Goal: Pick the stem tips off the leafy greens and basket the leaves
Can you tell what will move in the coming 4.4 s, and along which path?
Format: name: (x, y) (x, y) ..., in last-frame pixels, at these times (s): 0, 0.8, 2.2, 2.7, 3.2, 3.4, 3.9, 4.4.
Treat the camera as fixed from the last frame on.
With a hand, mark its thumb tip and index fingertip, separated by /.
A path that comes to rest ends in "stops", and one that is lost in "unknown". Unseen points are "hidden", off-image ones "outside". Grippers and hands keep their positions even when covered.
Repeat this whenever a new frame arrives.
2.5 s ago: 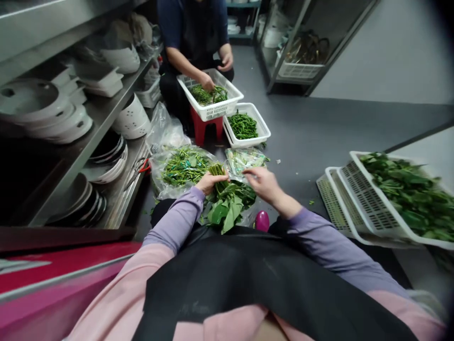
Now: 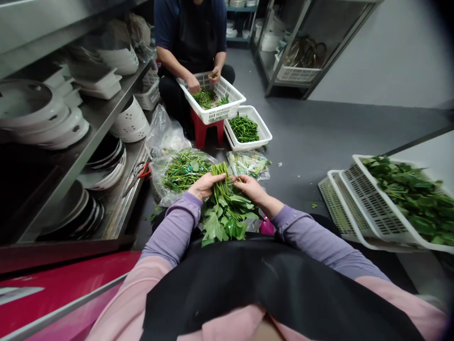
bunch of leafy greens: (223, 207) (225, 209) (225, 200) (210, 192) (223, 199) (224, 201) stops
left hand: (228, 176)/(229, 176) (229, 183)/(230, 178) (226, 173)/(224, 174) (198, 158)/(197, 166) (221, 168)/(221, 170) (225, 174)/(224, 171) (226, 170)/(225, 173) (221, 165)/(224, 176)
right hand: (233, 184)/(233, 183) (230, 180)/(230, 183) (229, 178)/(233, 181) (218, 173)/(219, 174) (219, 179)/(220, 181) (224, 178)/(224, 181) (217, 183)/(220, 181) (217, 184)/(219, 183)

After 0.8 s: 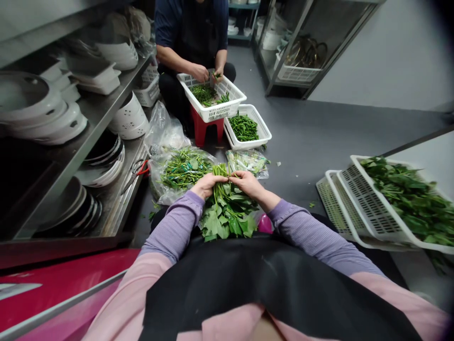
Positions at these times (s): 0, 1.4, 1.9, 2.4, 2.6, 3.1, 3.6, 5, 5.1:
bunch of leafy greens: (224, 207) (224, 198) (209, 190) (223, 197) stops
left hand: (228, 181)/(229, 176) (226, 171)/(223, 172) (198, 156)/(196, 164) (221, 166)/(221, 168) (224, 172)/(224, 169) (226, 168)/(225, 171) (220, 162)/(223, 174) (228, 174)/(225, 173) (228, 174)/(225, 173)
right hand: (229, 178)/(230, 181) (229, 176)/(233, 179) (217, 170)/(218, 172) (219, 177)/(219, 179) (223, 176)/(223, 179) (217, 181)/(220, 179) (216, 181)/(219, 181) (228, 181)/(227, 184) (230, 179)/(230, 182)

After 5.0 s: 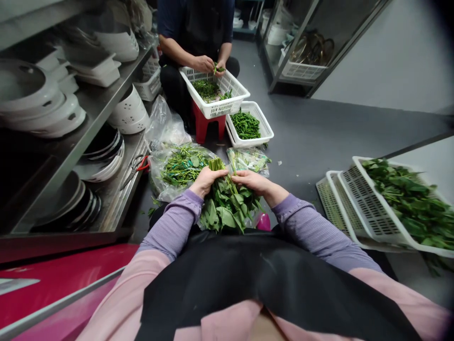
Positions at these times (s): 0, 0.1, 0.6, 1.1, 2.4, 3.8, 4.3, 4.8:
bunch of leafy greens: (224, 199) (225, 199) (226, 199) (223, 189) (226, 185) (218, 178) (194, 171) (218, 182)
handful of leafy sprigs: hidden hidden hidden hidden hidden (240, 176) (258, 183) (259, 188)
left hand: (229, 173)/(226, 171) (230, 173)/(227, 172) (231, 173)/(230, 173) (221, 164)/(218, 164) (218, 160)/(214, 162) (207, 156)/(204, 157) (183, 158)/(179, 157) (211, 156)/(208, 158)
right hand: (230, 179)/(228, 182) (232, 178)/(231, 181) (232, 177)/(231, 183) (239, 158)/(236, 165) unknown

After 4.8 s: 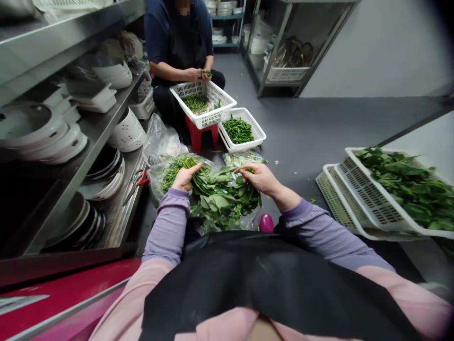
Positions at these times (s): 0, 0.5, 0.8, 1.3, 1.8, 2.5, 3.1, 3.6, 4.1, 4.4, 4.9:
bunch of leafy greens: (211, 188) (222, 208) (221, 208) (220, 204) (220, 204) (222, 192) (220, 204) (218, 205) (193, 183) (216, 199) (220, 204)
handful of leafy sprigs: (248, 189) (240, 203) (239, 200) (234, 202) (240, 202) (247, 187) (239, 201) (239, 198) (243, 195) (245, 193) (235, 202)
left hand: (202, 164)/(201, 166) (225, 178)/(226, 172) (222, 179)/(224, 174) (227, 179)/(223, 178) (221, 175)/(219, 177) (212, 171)/(212, 171) (217, 174)/(217, 172) (218, 174)/(218, 174) (181, 161)/(181, 164) (209, 165)/(211, 171) (219, 173)/(221, 172)
right hand: (239, 171)/(234, 173) (223, 186)/(224, 185) (228, 183)/(227, 182) (223, 187)/(222, 188) (230, 186)/(230, 189) (259, 159)/(262, 168) (227, 188)/(225, 189) (225, 181)/(224, 185) unknown

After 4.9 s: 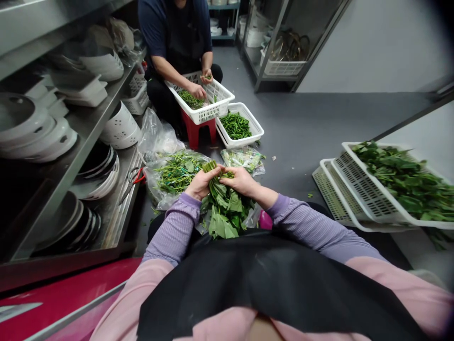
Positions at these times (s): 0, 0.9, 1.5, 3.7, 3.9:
bunch of leafy greens: (221, 201) (212, 204) (214, 200) hidden (267, 182)
handful of leafy sprigs: (238, 199) (248, 206) (247, 198) hidden outside
right hand: (220, 179)/(219, 175) (230, 190)/(227, 188) (241, 176)/(241, 180) unknown

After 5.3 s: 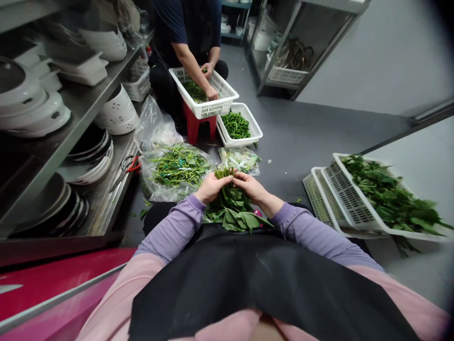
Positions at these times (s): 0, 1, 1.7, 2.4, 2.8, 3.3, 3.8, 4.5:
bunch of leafy greens: (231, 202) (222, 201) (222, 190) (216, 201) (221, 201) (192, 184) (226, 205) (225, 198)
left hand: (234, 178)/(236, 172) (226, 172)/(226, 173) (227, 177)/(227, 175) (220, 173)/(219, 170) (227, 174)/(223, 178) (191, 159)/(188, 163) (224, 171)/(231, 169) (227, 170)/(227, 174)
right hand: (233, 180)/(231, 178) (230, 183)/(230, 188) (232, 181)/(237, 184) (236, 180)/(234, 188) (233, 182)/(236, 187) (242, 173)/(242, 174) (222, 184)/(220, 182) (239, 170)/(239, 180)

